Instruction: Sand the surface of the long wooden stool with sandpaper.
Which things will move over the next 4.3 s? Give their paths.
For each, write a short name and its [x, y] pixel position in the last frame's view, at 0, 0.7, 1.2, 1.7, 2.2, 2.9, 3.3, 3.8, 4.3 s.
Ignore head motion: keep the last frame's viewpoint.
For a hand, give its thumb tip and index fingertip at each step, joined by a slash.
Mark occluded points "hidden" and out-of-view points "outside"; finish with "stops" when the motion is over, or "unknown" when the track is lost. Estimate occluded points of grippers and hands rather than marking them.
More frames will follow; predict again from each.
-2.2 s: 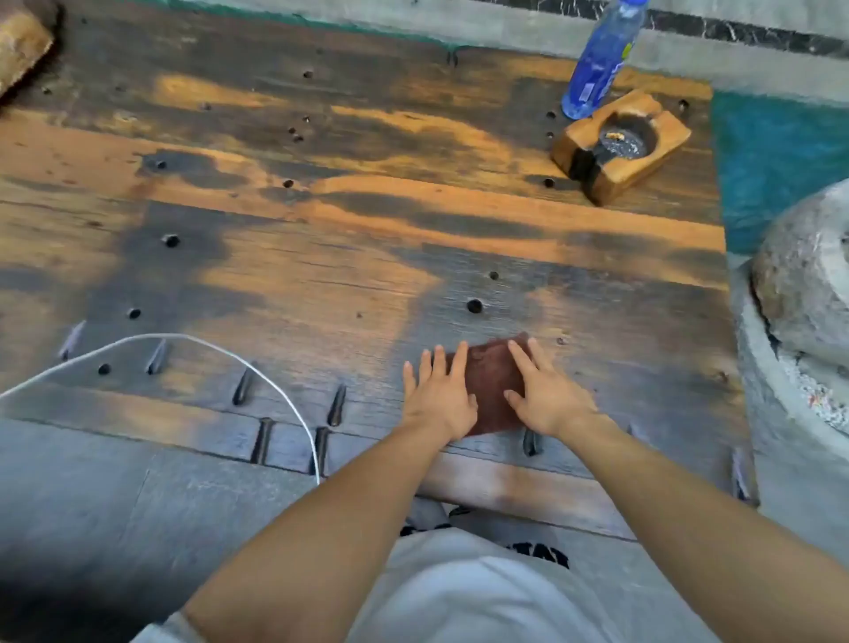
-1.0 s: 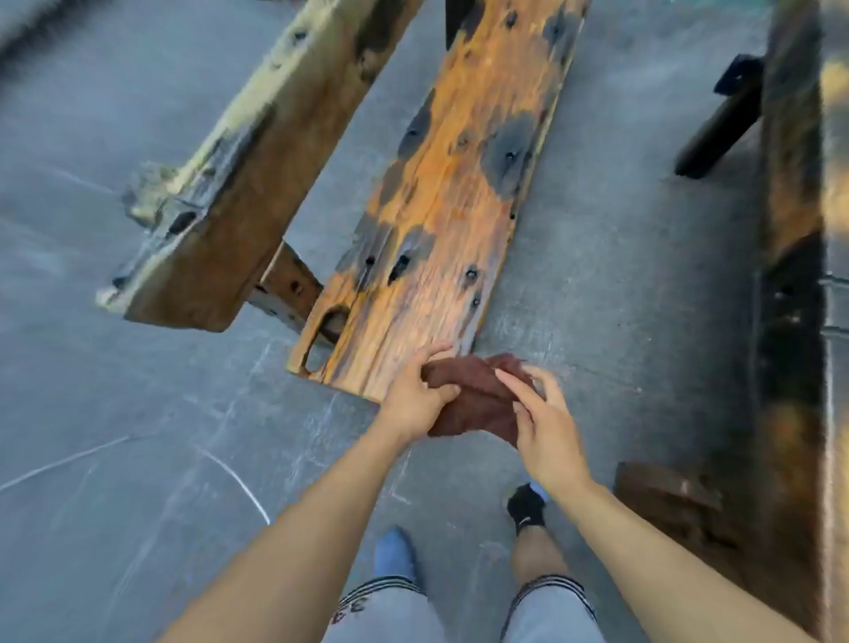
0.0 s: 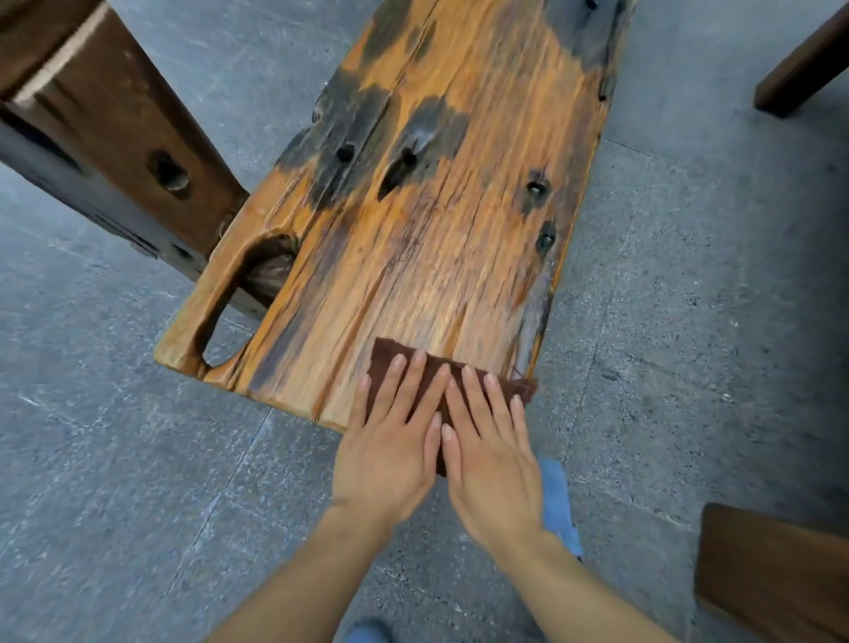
dark reddish-brown folded sandpaper: [447, 395] [493, 263] [500, 207] [361, 303] [333, 352] [344, 196] [324, 168] [364, 118] [476, 163]
left hand: [431, 417]/[434, 366] [489, 268]/[480, 228] [493, 216]/[485, 182] [350, 319]/[340, 275] [326, 374]/[315, 332] [337, 205]/[322, 171] [321, 173]/[302, 144] [364, 121]/[345, 99] [476, 170]/[461, 136]
right hand: [452, 424]/[458, 375] [502, 280]/[501, 243] [506, 225]/[507, 192] [366, 321]/[366, 277] [347, 379]/[347, 335] [354, 210]/[348, 180] [336, 175]/[327, 150] [377, 124]/[369, 97] [490, 186]/[489, 157]

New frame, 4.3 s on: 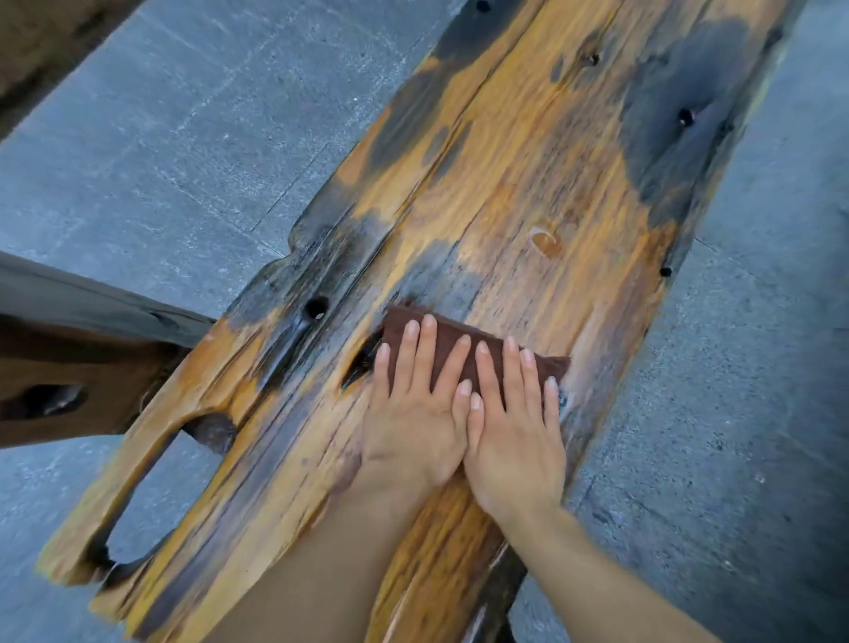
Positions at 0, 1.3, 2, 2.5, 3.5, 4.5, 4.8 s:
dark reddish-brown folded sandpaper: [470, 363] [603, 225] [492, 281] [415, 336] [502, 121] [361, 230] [377, 205]
left hand: [465, 382]/[456, 327] [601, 232]/[594, 191] [485, 290]/[475, 243] [410, 348]/[391, 302] [500, 131]/[482, 93] [362, 241]/[334, 203] [378, 210]/[351, 174]
right hand: [480, 397]/[491, 346] [611, 246]/[623, 207] [504, 301]/[513, 255] [430, 357]/[434, 312] [518, 137]/[513, 104] [381, 253]/[371, 213] [399, 226]/[386, 188]

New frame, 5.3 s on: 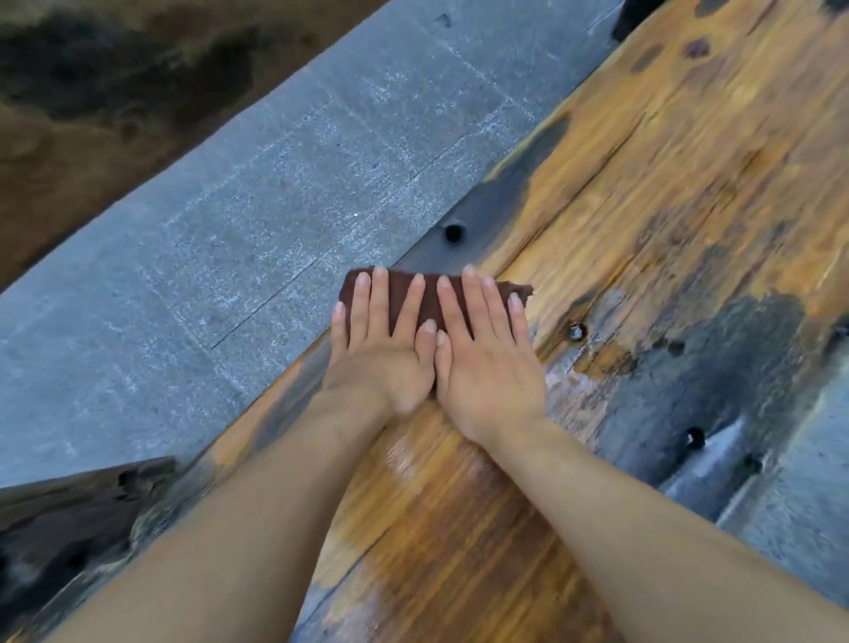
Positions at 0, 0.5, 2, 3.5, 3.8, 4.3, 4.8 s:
dark reddish-brown folded sandpaper: [432, 305] [473, 267] [617, 499] [669, 298] [580, 348] [544, 353] [561, 192]
left hand: [428, 319]/[412, 270] [467, 281]/[452, 233] [612, 523]/[620, 470] [661, 315]/[655, 262] [574, 368]/[555, 316] [540, 377]/[521, 322] [557, 206]/[534, 168]
right hand: [446, 331]/[450, 276] [483, 289]/[494, 238] [615, 538]/[640, 482] [672, 328]/[694, 282] [591, 377]/[599, 323] [557, 387]/[559, 336] [580, 201]/[576, 156]

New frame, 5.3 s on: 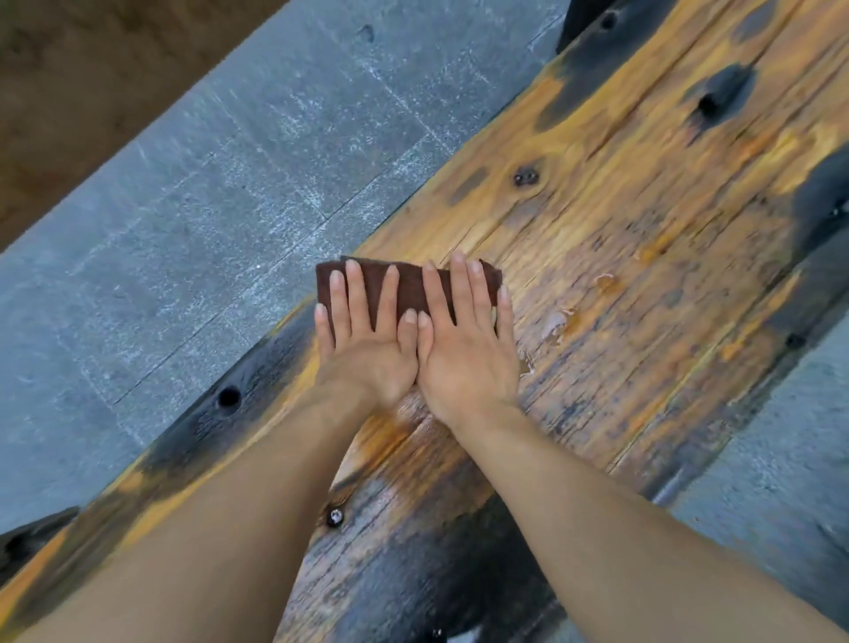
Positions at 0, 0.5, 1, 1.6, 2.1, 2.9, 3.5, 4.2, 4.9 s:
dark reddish-brown folded sandpaper: [410, 294] [595, 424] [602, 482] [705, 334] [715, 294] [478, 380] [470, 241] [573, 120] [780, 246]
left hand: [416, 311]/[390, 263] [589, 445]/[582, 390] [594, 511]/[602, 452] [695, 351]/[703, 298] [701, 309]/[702, 260] [470, 399]/[458, 348] [472, 255]/[449, 213] [578, 134]/[550, 96] [771, 270]/[787, 207]
right hand: [430, 313]/[438, 260] [605, 459]/[630, 409] [602, 518]/[638, 467] [706, 365]/[738, 323] [713, 324]/[751, 281] [490, 400]/[519, 345] [484, 256]/[493, 201] [596, 131]/[600, 86] [786, 280]/[821, 231]

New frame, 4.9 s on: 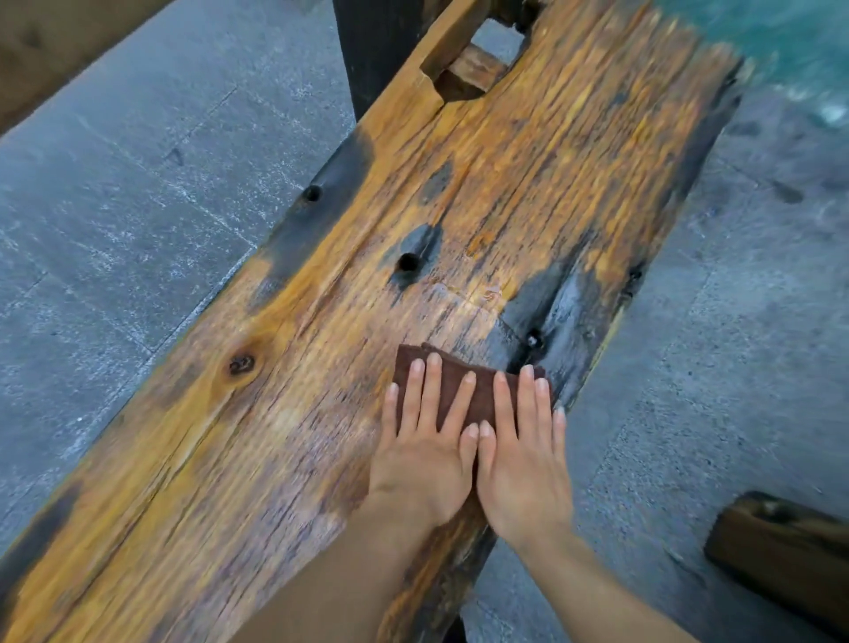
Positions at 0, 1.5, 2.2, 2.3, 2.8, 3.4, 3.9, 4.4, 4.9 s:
dark reddish-brown folded sandpaper: [475, 395] [531, 284] [351, 388] [349, 385] [323, 269] [350, 178] [522, 208] [593, 244] [629, 175]
left hand: [473, 418]/[462, 368] [516, 299]/[517, 254] [345, 410]/[327, 367] [345, 407]/[328, 364] [322, 286]/[303, 244] [353, 192]/[326, 164] [525, 225]/[502, 183] [589, 264]/[591, 212] [625, 189]/[628, 144]
right hand: [489, 423]/[509, 373] [534, 307]/[557, 269] [367, 405]/[383, 354] [366, 401]/[381, 348] [338, 279]/[343, 232] [367, 178]/[364, 142] [541, 221]/[552, 182] [605, 269]/[612, 241] [640, 194]/[657, 161]

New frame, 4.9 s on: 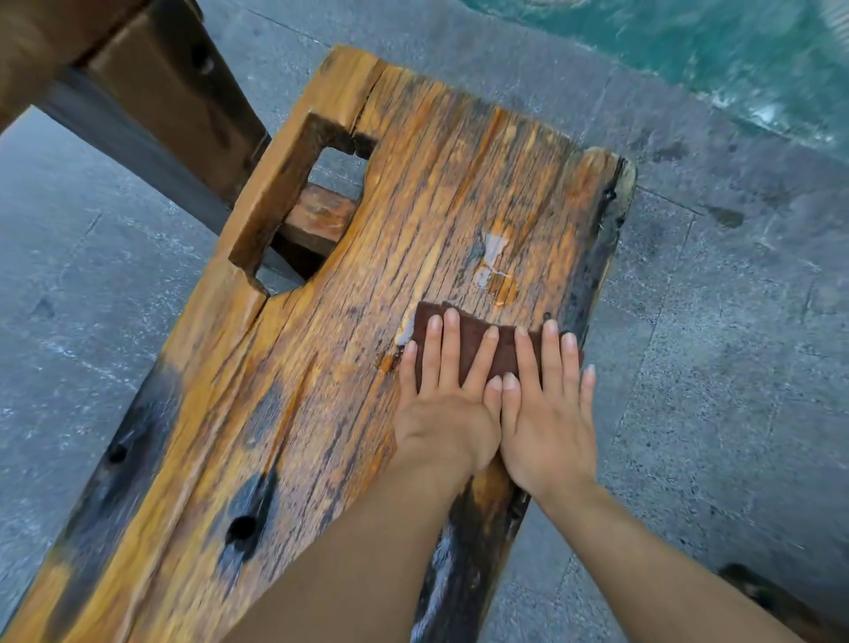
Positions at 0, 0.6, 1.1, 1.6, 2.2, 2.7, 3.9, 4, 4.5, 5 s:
dark reddish-brown folded sandpaper: [497, 354] [401, 395] [261, 480] [211, 351] [373, 298] [531, 283] [448, 227] [422, 253] [412, 301] [497, 178]
left hand: [496, 372]/[489, 321] [398, 421]/[382, 368] [263, 505]/[230, 465] [220, 372]/[186, 335] [380, 317]/[346, 276] [526, 301]/[521, 246] [441, 248]/[428, 203] [418, 274]/[399, 229] [406, 324]/[379, 277] [493, 191]/[483, 138]
right hand: [513, 378]/[529, 328] [416, 416]/[438, 364] [277, 496]/[288, 428] [227, 357]/[219, 302] [399, 308]/[400, 258] [546, 306]/[567, 265] [459, 246]/[477, 197] [437, 268]/[453, 217] [427, 320]/[438, 269] [513, 199]/[524, 172]

